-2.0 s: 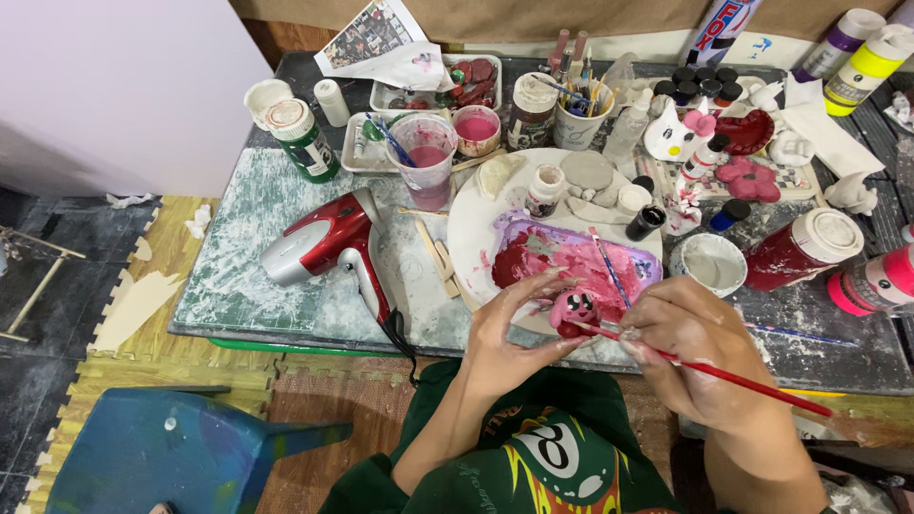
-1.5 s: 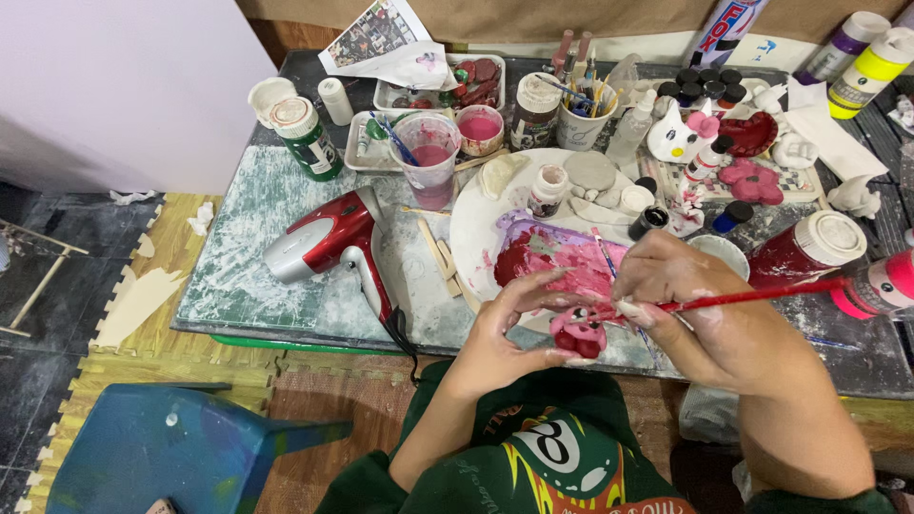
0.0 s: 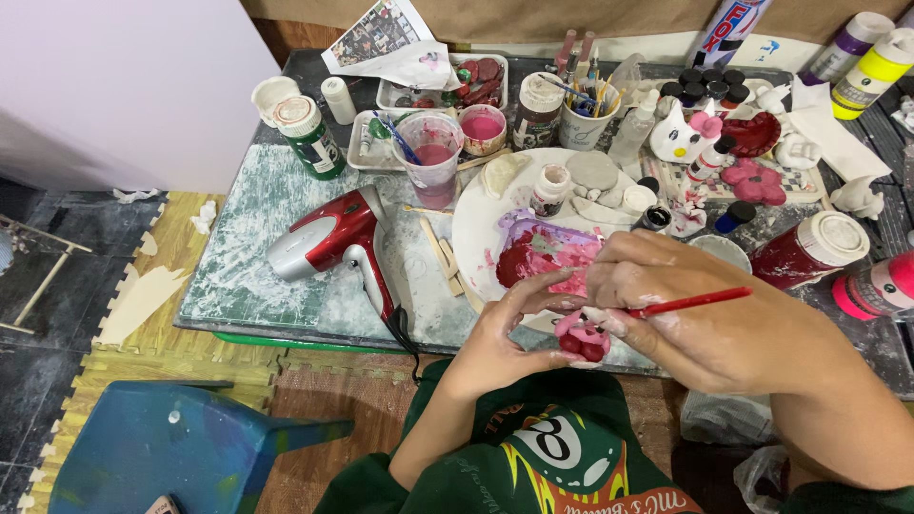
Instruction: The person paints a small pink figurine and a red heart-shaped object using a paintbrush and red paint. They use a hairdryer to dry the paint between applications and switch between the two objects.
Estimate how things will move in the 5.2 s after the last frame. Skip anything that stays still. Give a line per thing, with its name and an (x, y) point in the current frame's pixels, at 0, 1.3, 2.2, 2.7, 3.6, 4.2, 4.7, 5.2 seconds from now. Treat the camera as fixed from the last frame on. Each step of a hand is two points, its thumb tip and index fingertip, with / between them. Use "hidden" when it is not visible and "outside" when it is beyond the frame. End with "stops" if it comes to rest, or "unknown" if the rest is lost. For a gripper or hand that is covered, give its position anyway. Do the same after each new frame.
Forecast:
small pink figurine: (583, 336) (574, 320) (571, 318) (524, 296) (428, 281) (351, 280) (314, 309) (351, 311)
red paintbrush: (671, 306) (746, 376) (763, 369) (813, 328) (597, 237) (598, 254) stops
red and silver hair dryer: (336, 237) (336, 237) (336, 237) (336, 237) (336, 237) (336, 237) (326, 232) (460, 83)
left hand: (573, 363)/(564, 274) (576, 352)/(549, 267) (572, 350)/(542, 265) (531, 319)/(497, 258) (437, 305)/(397, 254) (368, 298)/(313, 259) (337, 322)/(271, 298) (373, 327)/(300, 294)
right hand: (611, 324)/(603, 306) (666, 353)/(669, 345) (692, 350)/(690, 343) (786, 312)/(800, 324) (580, 300)/(594, 262) (442, 337)/(438, 295) (359, 284)/(387, 244) (501, 218)/(472, 188)

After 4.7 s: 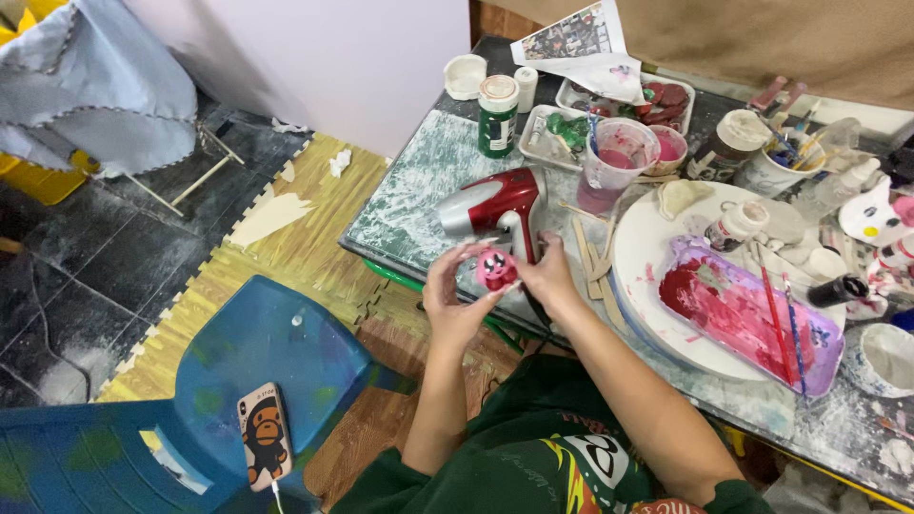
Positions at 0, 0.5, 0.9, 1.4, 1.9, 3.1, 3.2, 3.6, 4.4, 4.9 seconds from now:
small pink figurine: (494, 268) (547, 282) (678, 289) (687, 294) (677, 290) (636, 291) (617, 294) (578, 273) (785, 354) outside
red and silver hair dryer: (496, 204) (808, 105) outside (894, 317) (868, 303) (898, 215) (781, 196) (515, 215) (519, 208) (519, 208)
left hand: (506, 287)/(465, 245) (555, 303)/(514, 250) (674, 313)/(657, 247) (692, 320)/(678, 257) (679, 313)/(670, 255) (638, 317)/(610, 255) (618, 317)/(599, 264) (578, 295)/(559, 249) (750, 370)/(796, 325) (884, 439)/outside
right hand: (505, 261)/(540, 234) (768, 245)/(727, 207) outside (873, 404)/outside (855, 389)/outside (793, 319)/(848, 302) (732, 290)/(780, 273) (530, 278)/(537, 256) (846, 388)/(853, 339) (888, 449)/outside

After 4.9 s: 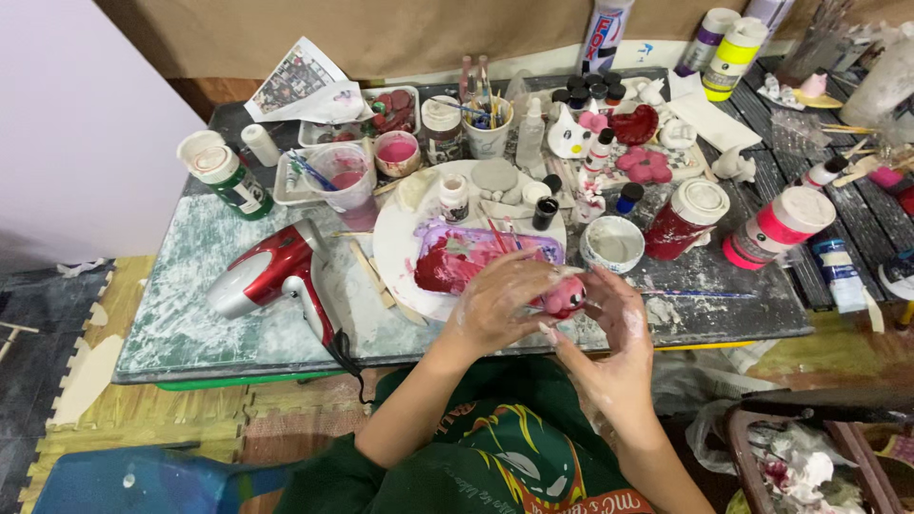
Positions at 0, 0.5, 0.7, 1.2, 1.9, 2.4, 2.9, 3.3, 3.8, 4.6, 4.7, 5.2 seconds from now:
small pink figurine: (563, 296) (416, 265) (404, 266) (405, 274) (442, 295) (459, 309) stops
blue paintbrush: (517, 243) (517, 243) (492, 258) (551, 252) (592, 261) (570, 287) (537, 274) (535, 274) (510, 260) (514, 256) (521, 254) (524, 256)
left hand: (557, 324)/(556, 278) (425, 284)/(364, 244) (416, 284)/(355, 248) (416, 291)/(362, 258) (450, 318)/(401, 271) (460, 333)/(431, 291) (461, 339)/(425, 301) (459, 338)/(420, 302) stops
right hand: (556, 332)/(601, 272) (541, 350)/(549, 297) (534, 335)/(532, 297) (607, 274)/(612, 269) (683, 265)/(663, 272) (663, 281)/(660, 292) (622, 262)/(626, 259) (626, 265)/(634, 264) (592, 239)/(608, 251) (589, 239)/(603, 241) (597, 234)/(609, 236) (598, 232)/(614, 238)

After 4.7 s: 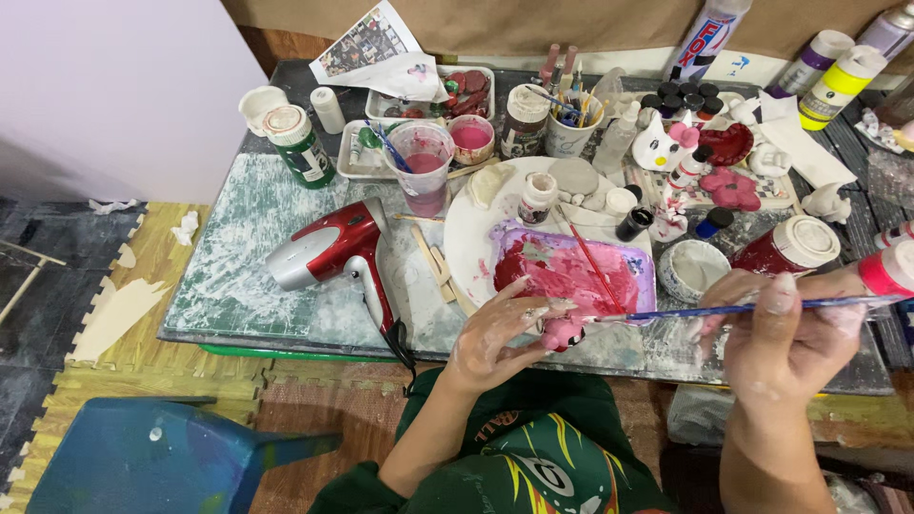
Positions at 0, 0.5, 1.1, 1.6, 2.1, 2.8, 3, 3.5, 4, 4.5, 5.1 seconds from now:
small pink figurine: (561, 333) (562, 335) (557, 331) (559, 329) (558, 331) (553, 331) (538, 321) (534, 314) (510, 298) (479, 296) (301, 301)
blue paintbrush: (743, 308) (737, 309) (740, 343) (742, 381) (742, 341) (742, 346) (793, 317) (721, 331) (697, 311) (639, 308) (639, 308)
left hand: (552, 352)/(538, 310) (552, 353)/(533, 314) (550, 351)/(531, 311) (551, 351)/(534, 309) (548, 350)/(533, 312) (545, 351)/(529, 309) (536, 345)/(501, 282) (534, 336)/(499, 281) (516, 320)/(461, 256) (492, 318)/(434, 256) (333, 312)/(235, 297)
right hand: (779, 284)/(784, 287) (774, 281)/(786, 289) (804, 336)/(816, 334) (778, 388)/(835, 365) (773, 323)/(790, 326) (770, 335)/(794, 332) (824, 314)/(827, 315) (756, 343)/(763, 345) (697, 318)/(703, 319) (642, 341)/(659, 313) (418, 364)/(415, 321)

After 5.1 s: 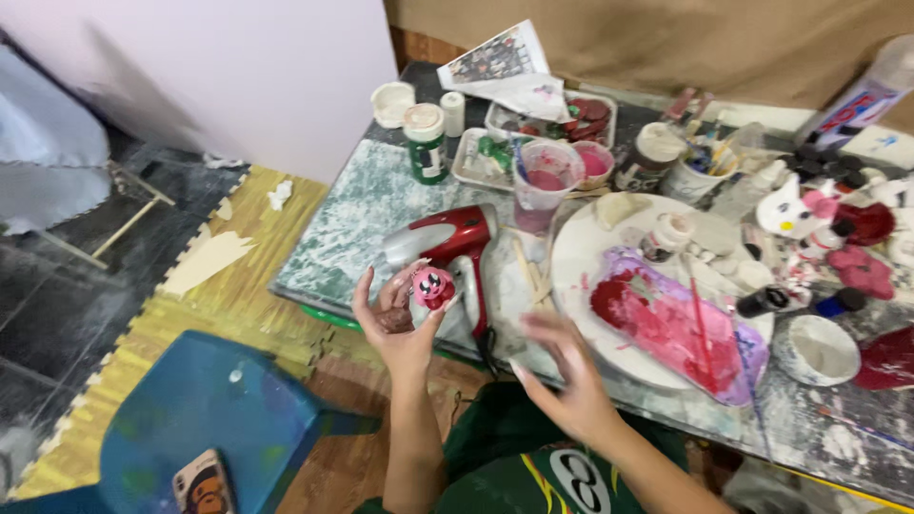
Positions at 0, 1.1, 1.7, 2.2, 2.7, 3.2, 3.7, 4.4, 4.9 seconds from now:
small pink figurine: (433, 287) (451, 283) (580, 256) (578, 292) (586, 310) (586, 296) stops
red and silver hair dryer: (447, 238) (736, 225) (872, 283) (798, 247) (684, 256) (621, 212) (577, 200) (594, 248) (735, 293)
left hand: (448, 303)/(370, 269) (461, 299)/(399, 264) (581, 277)/(570, 231) (575, 317)/(568, 268) (583, 330)/(562, 272) (539, 283)/(537, 250) (580, 263)/(544, 207) (607, 314)/(557, 250) (660, 344)/(649, 289)
right hand: (519, 373)/(527, 332) (708, 324)/(676, 300) (825, 354)/(800, 332) (775, 340)/(844, 289) (729, 349)/(773, 271) (679, 283)/(688, 186) (643, 243)/(632, 154) (676, 297)/(660, 212) (829, 381)/(843, 282)

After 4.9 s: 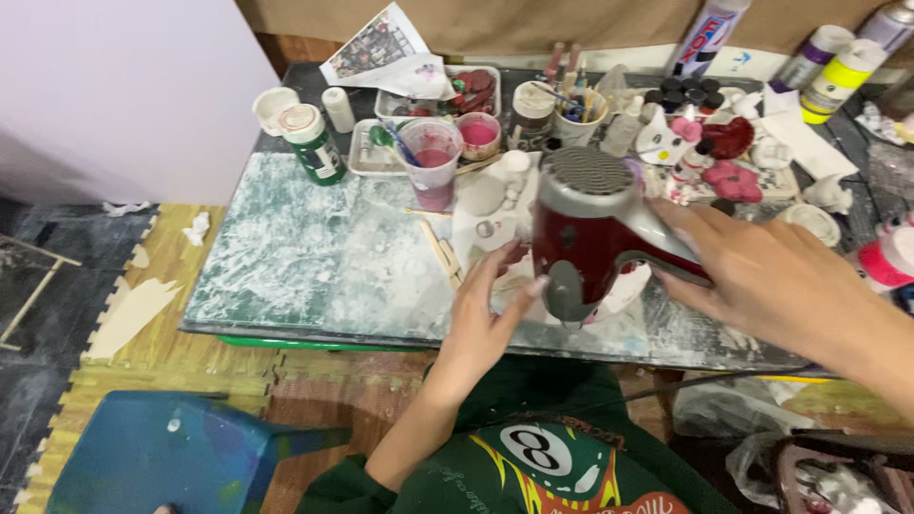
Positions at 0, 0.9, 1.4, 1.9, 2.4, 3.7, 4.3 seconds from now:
small pink figurine: (471, 262) (471, 262) (471, 262) (471, 262) (471, 262) (520, 300) (545, 282)
red and silver hair dryer: (586, 228) (726, 245) (849, 217) (821, 208) (434, 207) (358, 226) (358, 226)
left hand: (534, 290)/(515, 242) (526, 296)/(531, 272) (543, 332)/(537, 279) (507, 327)/(498, 282) (470, 296)/(444, 255) (463, 306)/(468, 282) (515, 270)/(558, 263)
right hand: (671, 286)/(665, 197) (768, 329)/(826, 262) (849, 308)/(894, 282) (803, 302)/(845, 272) (464, 308)/(503, 246) (513, 322)/(539, 264) (530, 306)/(586, 254)

